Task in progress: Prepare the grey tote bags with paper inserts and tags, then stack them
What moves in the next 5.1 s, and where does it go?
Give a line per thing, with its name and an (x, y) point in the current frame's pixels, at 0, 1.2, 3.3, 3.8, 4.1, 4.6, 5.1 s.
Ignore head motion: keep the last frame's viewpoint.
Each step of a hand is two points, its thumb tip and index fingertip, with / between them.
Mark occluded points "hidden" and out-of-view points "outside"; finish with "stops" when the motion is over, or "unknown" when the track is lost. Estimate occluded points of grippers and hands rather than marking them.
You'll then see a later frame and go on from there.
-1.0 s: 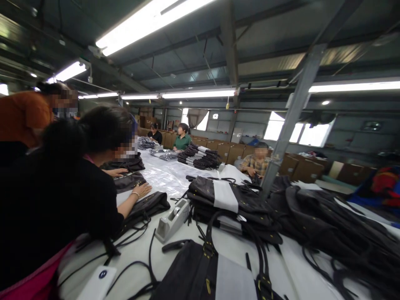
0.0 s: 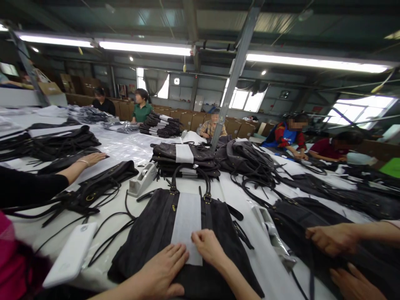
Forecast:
white paper strip: (188, 229) (181, 296) hidden (199, 250) (197, 247) (189, 256) (188, 251)
left hand: (179, 292)/(189, 251) (174, 297)/(187, 264) unknown
right hand: (192, 228)/(193, 242) outside unknown

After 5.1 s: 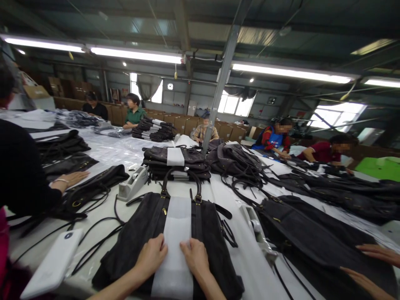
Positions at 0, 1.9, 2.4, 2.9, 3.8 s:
white paper strip: (175, 250) (179, 240) stops
piece of clear tape: hidden hidden hidden (275, 253) (287, 287)
right hand: (184, 242)/(186, 249) (246, 238)/(246, 231) (275, 247)/(271, 258) (276, 253)/(274, 257) (289, 287)/outside

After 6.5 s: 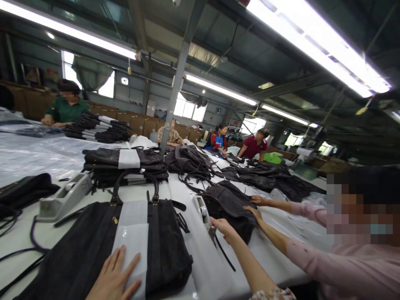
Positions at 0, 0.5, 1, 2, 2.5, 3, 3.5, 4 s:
piece of clear tape: hidden (212, 225) (214, 238) (198, 239) (150, 227) (128, 219) (136, 208) hidden
left hand: (139, 279)/(138, 254) (139, 280)/(138, 255) (139, 279)/(139, 254) (137, 276)/(137, 252) (135, 272)/(136, 247) (133, 270)/(137, 243) (135, 273)/(140, 245) (136, 272)/(140, 245)
right hand: (211, 217)/(210, 226) (215, 224)/(216, 229) (214, 236)/(215, 246) (198, 237)/(197, 240) (151, 226)/(152, 230) (134, 218)/(134, 217) (135, 200)/(144, 201) (126, 227)/(133, 212)

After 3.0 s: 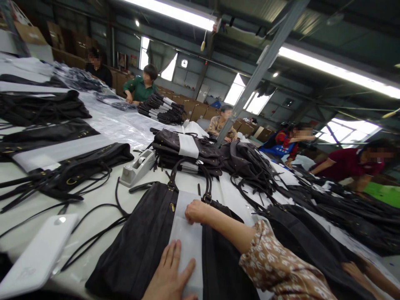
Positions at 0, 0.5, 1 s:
piece of clear tape: (186, 220) (193, 210) hidden
right hand: (192, 223)/(191, 221) (193, 201)/(201, 203) (185, 231)/(190, 214)

